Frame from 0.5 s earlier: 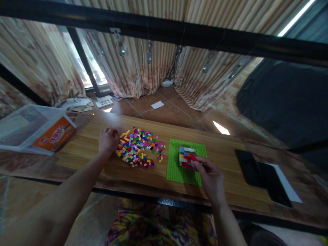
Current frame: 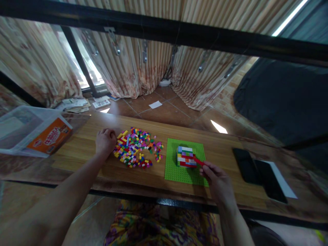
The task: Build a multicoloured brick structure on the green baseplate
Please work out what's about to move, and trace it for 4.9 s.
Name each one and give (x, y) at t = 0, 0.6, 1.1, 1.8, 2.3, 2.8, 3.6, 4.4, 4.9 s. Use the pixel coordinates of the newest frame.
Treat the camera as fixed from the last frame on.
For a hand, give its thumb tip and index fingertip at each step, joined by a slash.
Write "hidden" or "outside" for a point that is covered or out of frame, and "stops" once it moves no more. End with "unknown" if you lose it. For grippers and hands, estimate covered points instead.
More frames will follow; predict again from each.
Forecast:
long red brick: (199, 161) (200, 158) (196, 159) (194, 157) (194, 157) (194, 157) (193, 156) (193, 158) (192, 159)
right hand: (204, 167)/(204, 163) (205, 160)/(204, 161) (196, 162)/(196, 162) (195, 160)/(197, 164) (196, 159)/(196, 163) (194, 159)/(195, 162) (192, 158)/(194, 160) (191, 150)/(193, 148) (196, 149)/(192, 152)

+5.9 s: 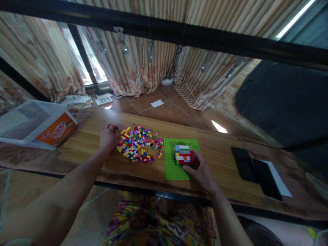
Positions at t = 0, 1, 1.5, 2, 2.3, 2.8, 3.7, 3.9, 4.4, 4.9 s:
long red brick: hidden hidden hidden hidden hidden hidden (130, 138) (134, 135) (150, 138) (159, 148)
small yellow brick: hidden hidden hidden hidden hidden hidden hidden hidden (148, 141) (155, 150)
left hand: (116, 130)/(119, 130) (116, 131)/(119, 130) (116, 131)/(120, 130) (116, 132)/(120, 131) (115, 132)/(120, 131) (116, 132)/(120, 131) (116, 132)/(120, 130) (116, 131)/(119, 130) (116, 130)/(119, 130) (145, 140)/(145, 137)
right hand: (184, 165)/(193, 150) (190, 161)/(199, 152) (171, 160)/(172, 154) (137, 141)/(135, 140) (125, 138)/(121, 137) (132, 139)/(129, 140) (130, 140)/(130, 141) (133, 135)/(131, 135) (148, 139)/(149, 140) (158, 149)/(157, 154)

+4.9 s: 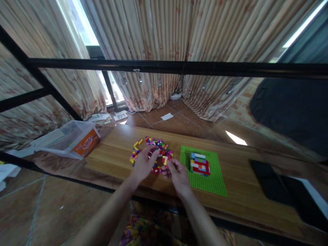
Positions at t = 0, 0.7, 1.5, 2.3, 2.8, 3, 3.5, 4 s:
long red brick: (169, 158) (174, 164) (175, 164) (194, 170) (196, 169) (196, 168) (197, 166) (195, 162)
left hand: (156, 150)/(156, 148) (173, 161)/(171, 167) (175, 164)/(174, 171) (161, 158)/(161, 155) (196, 176)/(201, 167) (197, 175)/(201, 167) (198, 174)/(199, 166) (197, 167)/(199, 159)
right hand: (168, 159)/(167, 164) (175, 165)/(172, 171) (177, 165)/(175, 168) (195, 175)/(195, 176) (195, 176)/(195, 176) (196, 175)/(196, 175) (197, 171)/(199, 174) (209, 176)/(203, 176)

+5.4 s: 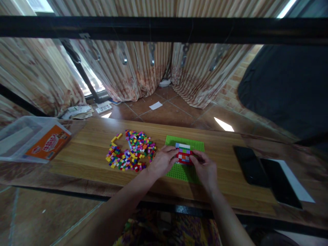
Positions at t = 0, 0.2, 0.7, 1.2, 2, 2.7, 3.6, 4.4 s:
small purple brick: hidden hidden hidden hidden hidden hidden (140, 170) (144, 176)
left hand: (177, 159)/(182, 153) (177, 159)/(181, 155) (173, 164)/(176, 153) (131, 183)/(136, 177) (119, 170)/(120, 162) (123, 174)/(122, 164) (139, 172)/(145, 171) (135, 171)/(137, 178)
right hand: (191, 155)/(191, 152) (191, 156)/(190, 155) (202, 163)/(199, 158) (173, 180)/(172, 175) (140, 163)/(138, 158) (136, 153)/(133, 151) (142, 172)/(143, 167) (145, 175)/(145, 174)

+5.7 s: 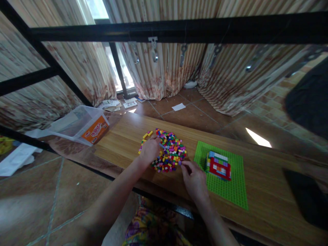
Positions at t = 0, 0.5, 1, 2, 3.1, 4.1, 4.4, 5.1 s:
long light blue brick: (161, 146) (173, 151) (216, 181) (218, 170) (218, 169) (217, 173) stops
left hand: (157, 145)/(160, 144) (168, 152)/(169, 152) (209, 180)/(209, 181) (213, 168)/(215, 168) (212, 170)/(212, 169) (165, 166)/(167, 154) (134, 152)/(132, 144) (136, 146)/(139, 140)
right hand: (183, 165)/(180, 164) (198, 172)/(193, 170) (228, 187)/(224, 180) (226, 173)/(221, 169) (225, 169)/(222, 170) (247, 194)/(244, 190) (210, 194)/(206, 189) (181, 164)/(178, 161)

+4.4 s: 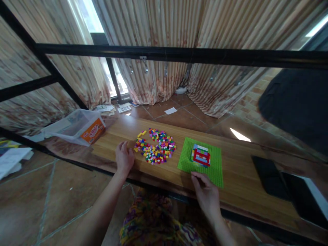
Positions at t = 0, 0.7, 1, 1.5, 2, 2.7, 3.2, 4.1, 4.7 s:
small pink brick: hidden (169, 156) (170, 158) (183, 162) (202, 158) (198, 153) (198, 154) hidden hidden
right hand: (193, 177)/(191, 174) (171, 157)/(168, 155) (172, 159)/(169, 159) (184, 163)/(182, 162) (205, 157)/(203, 158) (199, 153)/(199, 154) (197, 154)/(199, 155) (170, 160)/(168, 160) (161, 144)/(159, 145)

